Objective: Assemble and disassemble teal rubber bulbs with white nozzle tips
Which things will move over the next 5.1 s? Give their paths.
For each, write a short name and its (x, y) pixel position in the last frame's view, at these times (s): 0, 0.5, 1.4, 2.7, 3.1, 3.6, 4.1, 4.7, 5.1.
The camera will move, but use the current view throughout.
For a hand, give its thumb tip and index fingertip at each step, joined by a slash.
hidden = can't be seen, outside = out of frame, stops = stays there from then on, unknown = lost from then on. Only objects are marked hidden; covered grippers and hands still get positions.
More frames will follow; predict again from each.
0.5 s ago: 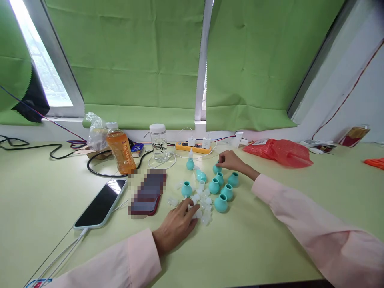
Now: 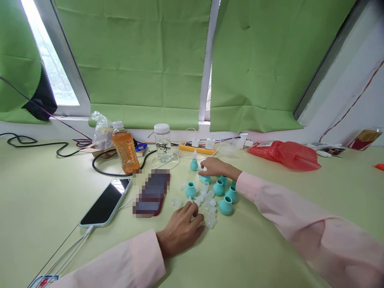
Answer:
teal rubber bulb: (205, 178) (213, 160) (212, 229) (219, 242) (214, 232) (221, 223) (220, 220) stops
translucent white nozzle: (203, 162) (205, 155) (195, 231) (206, 245) (201, 227) (208, 221) (209, 211) stops
left hand: (201, 223)/(201, 220) (199, 217)/(200, 220) (204, 227)/(197, 230) (199, 202)/(197, 195) (192, 197)/(194, 196) (206, 225)/(214, 214) (201, 216)/(207, 214) (201, 213)/(205, 213) (200, 213)/(203, 216)
right hand: (201, 174)/(203, 170) (212, 163)/(211, 155) (212, 236)/(201, 227) (213, 258)/(205, 243) (208, 247)/(198, 222) (211, 229)/(210, 219) (212, 217)/(212, 218) (212, 218)/(212, 214) (213, 219)/(214, 217)

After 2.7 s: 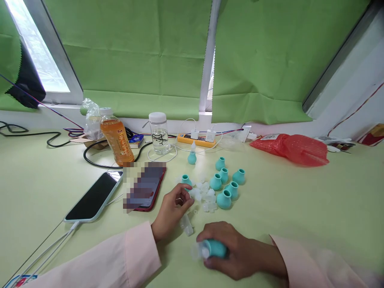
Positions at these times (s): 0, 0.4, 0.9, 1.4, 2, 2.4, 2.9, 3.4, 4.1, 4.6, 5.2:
teal rubber bulb: (215, 250) (209, 237) (218, 226) (217, 223) (218, 218) (219, 221) (218, 221) (223, 222) (217, 227) (216, 234) (215, 243)
translucent white nozzle: (199, 250) (195, 228) (204, 222) (204, 211) (205, 209) (204, 210) (202, 213) (205, 209) (198, 214) (197, 226) hidden
left hand: (194, 199)/(192, 191) (187, 193)/(189, 193) (201, 226)/(210, 214) (196, 215)/(203, 213) (196, 211)/(200, 211) (195, 212)/(198, 216) (198, 215)/(204, 211) (193, 209)/(198, 210) (193, 207)/(201, 201) (196, 208)/(190, 230) (201, 229)/(194, 238)
right hand: (207, 264)/(199, 246) (202, 250)/(192, 221) (207, 229)/(206, 218) (208, 216)/(208, 216) (208, 217)/(209, 212) (209, 218)/(211, 216) (208, 220)/(208, 217) (213, 227)/(213, 217) (207, 219)/(207, 220) (205, 234)/(209, 236) (202, 236)/(206, 238)

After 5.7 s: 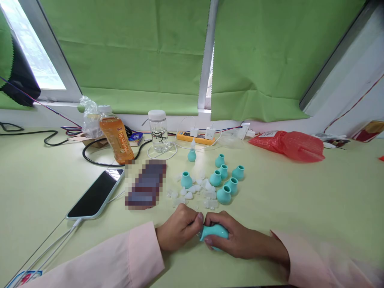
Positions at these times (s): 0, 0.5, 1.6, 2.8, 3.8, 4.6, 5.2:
teal rubber bulb: (214, 234) (224, 173) (206, 165) stops
teal rubber bulb: (191, 155) (191, 155) (187, 156) (218, 204) (218, 215) (223, 210) (216, 220)
translucent white nozzle: (193, 145) (193, 145) (184, 147) (194, 193) (202, 206) (208, 201) (202, 212)
left hand: (205, 216)/(190, 230) (204, 217)/(198, 213) (195, 212)/(195, 213) (194, 209)/(196, 207) (196, 203)/(198, 197) (194, 205)/(200, 192) (199, 213)/(208, 207)
right hand: (205, 241)/(207, 237) (217, 179)/(212, 171) (191, 156)/(191, 146) (210, 205)/(206, 204) (207, 218)/(205, 217) (212, 212)/(211, 202) (207, 221)/(203, 213)

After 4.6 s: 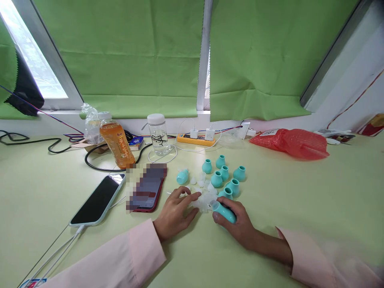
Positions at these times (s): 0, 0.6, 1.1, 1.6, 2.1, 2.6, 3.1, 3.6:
teal rubber bulb: (225, 212) (218, 223) (219, 220) (218, 219) (218, 224) (227, 217) (227, 217) (222, 243)
translucent white nozzle: (209, 203) (204, 215) (204, 210) (204, 206) (203, 209) (208, 205) (209, 206) (203, 244)
left hand: (196, 208)/(202, 194) (201, 216)/(210, 210) (199, 213)/(208, 207) (199, 206)/(204, 209) (195, 207)/(199, 209) (193, 204)/(197, 205) (191, 202)/(199, 199) (215, 256)/(201, 251)
right hand: (214, 214)/(213, 205) (210, 224)/(205, 215) (215, 221)/(209, 210) (212, 218)/(209, 212) (212, 220)/(210, 216) (218, 213)/(220, 207) (220, 220)/(216, 207) (213, 265)/(214, 243)

